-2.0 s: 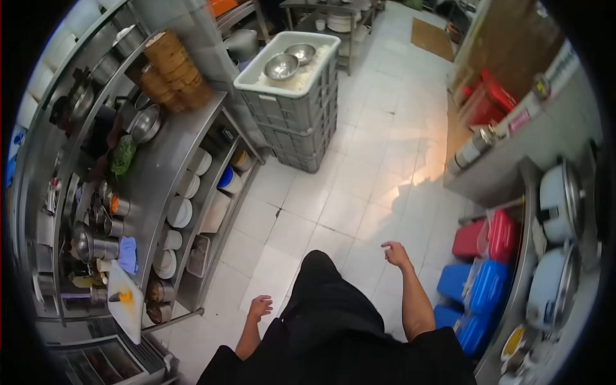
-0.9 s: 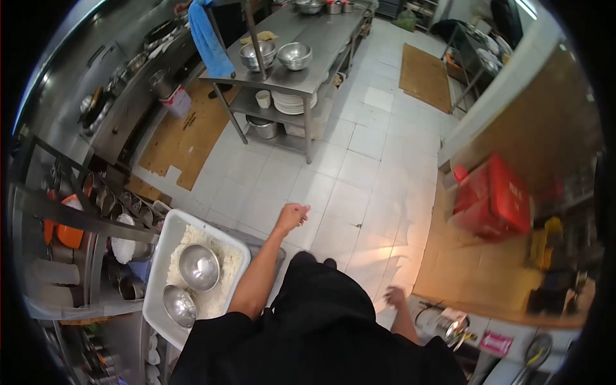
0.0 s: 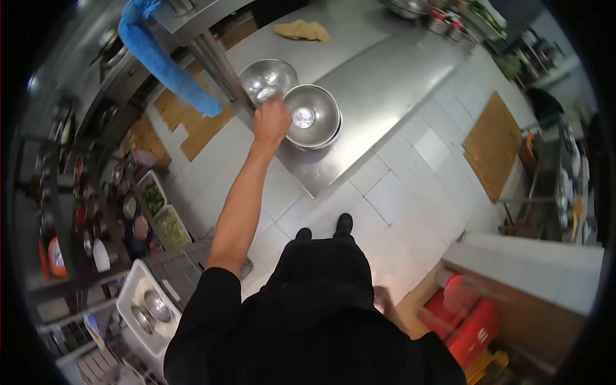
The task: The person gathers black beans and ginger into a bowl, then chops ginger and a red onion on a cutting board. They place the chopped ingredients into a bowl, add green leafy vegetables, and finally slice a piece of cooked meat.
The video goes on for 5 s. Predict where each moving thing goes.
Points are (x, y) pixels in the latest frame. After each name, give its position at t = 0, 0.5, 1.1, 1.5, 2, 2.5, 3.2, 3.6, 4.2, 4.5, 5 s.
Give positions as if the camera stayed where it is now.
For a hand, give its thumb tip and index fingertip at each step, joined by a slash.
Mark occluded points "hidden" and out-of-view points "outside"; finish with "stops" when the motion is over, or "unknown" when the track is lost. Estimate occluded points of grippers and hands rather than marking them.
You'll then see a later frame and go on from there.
steel mixing bowl: (309, 116) (254, 129) (149, 197) (122, 200) (103, 185) (90, 171) (69, 161) (53, 159) (48, 158) (49, 158) (53, 154)
metal spoon: hidden hidden hidden hidden (41, 170) hidden hidden (48, 169) (51, 156) (51, 146) (47, 167)
left hand: (284, 107)/(280, 102) (250, 157)/(243, 158) (154, 213)/(155, 213) (127, 214)/(129, 211) (106, 199)/(109, 204) (93, 184)/(94, 187) (71, 177)/(73, 182) (56, 177)/(58, 182) (51, 175)/(54, 179) (52, 175)/(55, 178) (55, 171)/(58, 174)
right hand: (372, 288)/(368, 287) (401, 200)/(399, 199) (285, 195)/(286, 198) (148, 135)/(152, 136) (37, 161)/(36, 165) (42, 176)/(43, 176) (45, 171)/(45, 171) (44, 164)/(45, 168) (48, 145)/(45, 150) (49, 136)/(45, 142) (41, 166)/(41, 167)

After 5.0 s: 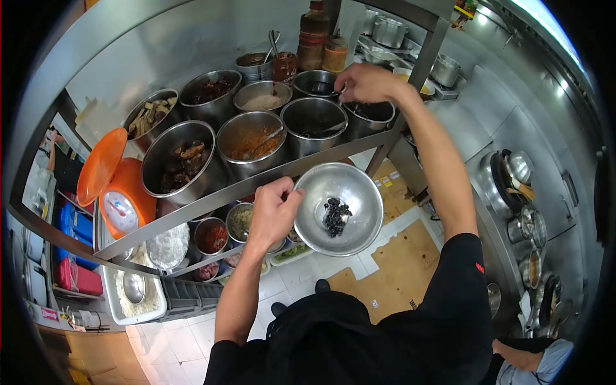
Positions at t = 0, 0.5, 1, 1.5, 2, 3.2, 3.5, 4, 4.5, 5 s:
steel mixing bowl: (338, 209) (339, 217) (344, 213) (349, 210) (371, 186) (378, 175) (375, 180) (379, 177) (347, 202) (298, 198)
metal spoon: hidden hidden hidden (370, 113) (376, 111) (422, 155) (401, 181) (393, 117) (378, 114) (378, 114)
metal spoon: (329, 93) (346, 89) (332, 92) (332, 92) (332, 92) (332, 92) (332, 92) (332, 92) (327, 80) (323, 69)
right hand: (348, 92)/(346, 90) (358, 91)/(351, 81) (367, 100)/(366, 100) (380, 109)/(375, 108) (388, 115)/(386, 114) (449, 179)/(442, 165) (427, 197)/(417, 186) (413, 128)/(410, 123) (325, 79)/(330, 71) (333, 59)/(330, 58)

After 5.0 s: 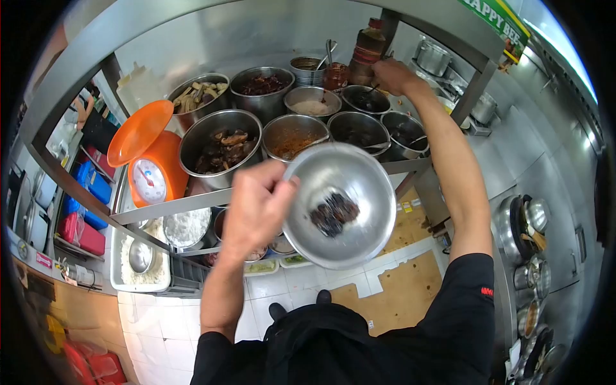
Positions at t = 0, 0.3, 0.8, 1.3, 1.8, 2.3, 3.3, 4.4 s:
steel mixing bowl: (338, 205) (313, 102) (309, 84) (321, 87) (343, 75) (342, 78) (324, 168) (271, 310)
metal spoon: (373, 88) (375, 91) (377, 96) (395, 73) (395, 54) (376, 61) hidden hidden
left hand: (294, 181)/(277, 192) (264, 77)/(250, 91) (279, 54)/(274, 64) (297, 63)/(292, 66) (311, 57)/(307, 64) (310, 55)/(302, 69) (273, 148)/(267, 152) (256, 323)/(258, 334)
right hand: (384, 80)/(381, 78) (372, 95)/(373, 93) (387, 89)/(387, 96) (407, 75)/(405, 80) (407, 63)/(409, 60) (395, 78)/(396, 77) (405, 65)/(408, 52) (303, 207)/(306, 202)

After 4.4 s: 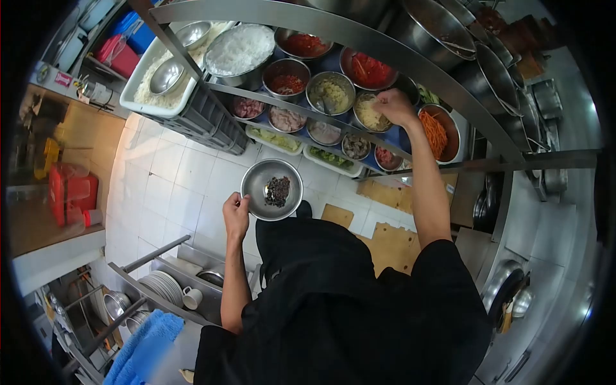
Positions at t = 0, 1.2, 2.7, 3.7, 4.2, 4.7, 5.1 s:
steel mixing bowl: (271, 190) (272, 194) hidden (250, 173) (132, 183) (83, 230) (72, 265)
handful of shredded ginger: (373, 108) (385, 96) (385, 98) (323, 95) (87, 165) (47, 246) (47, 282)
right hand: (374, 107)/(379, 105) (384, 102)/(383, 97) (382, 103)/(380, 98) (323, 90)/(317, 91) (79, 160)/(84, 167) (46, 245)/(49, 247) (47, 281)/(49, 282)

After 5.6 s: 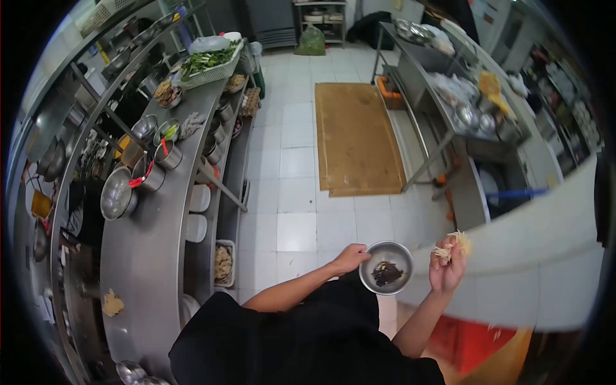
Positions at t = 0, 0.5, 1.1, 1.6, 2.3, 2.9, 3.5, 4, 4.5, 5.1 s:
steel mixing bowl: (386, 268) (310, 135) (239, 40) (190, 72) (201, 51) stops
handful of shredded ginger: (454, 246) (387, 83) (379, 105) (292, 28) (223, 35) (225, 41) (224, 42) (229, 37) stops
red-handled chef's knife: hidden (218, 37) (218, 37) (218, 37) (218, 37) (215, 40) (226, 35) (231, 34) (230, 33) (227, 39)
left hand: (370, 256)/(360, 261) (295, 135)/(295, 141) (231, 42)/(232, 45) (187, 74)/(185, 81) (216, 33)/(210, 32) (229, 41)/(221, 43) (228, 43)/(218, 44) (235, 37)/(223, 40) (232, 36)/(225, 37) (232, 39)/(229, 38)
right hand: (461, 243)/(452, 243) (386, 82)/(385, 85) (378, 102)/(377, 105) (292, 31)/(292, 33) (224, 30)/(221, 32) (221, 34)/(218, 34) (233, 28)/(230, 31) (239, 28)/(235, 31) (236, 29)/(236, 28) (234, 33)/(233, 34)

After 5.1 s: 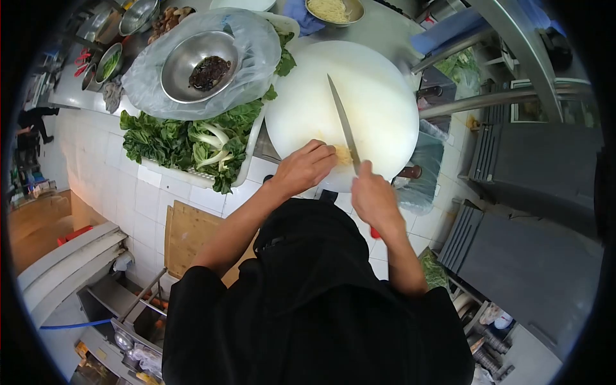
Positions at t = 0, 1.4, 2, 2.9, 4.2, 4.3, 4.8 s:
handful of shredded ginger: (341, 155) (341, 154) (338, 153) (338, 152) (331, 147) stops
red-handled chef's knife: (352, 151) (346, 150) (350, 161) (347, 159) (333, 150) (330, 151) (365, 142)
left hand: (327, 167)/(334, 159) (325, 165)/(331, 160) (323, 165)/(328, 160) (318, 163)/(325, 155) (309, 160)/(312, 153) (307, 160)/(311, 152) (310, 145)/(314, 129)
right hand: (360, 181)/(366, 176) (353, 181)/(360, 178) (358, 188)/(364, 180) (354, 187)/(361, 181) (337, 173)/(345, 165) (332, 179)/(341, 169) (365, 164)/(371, 162)

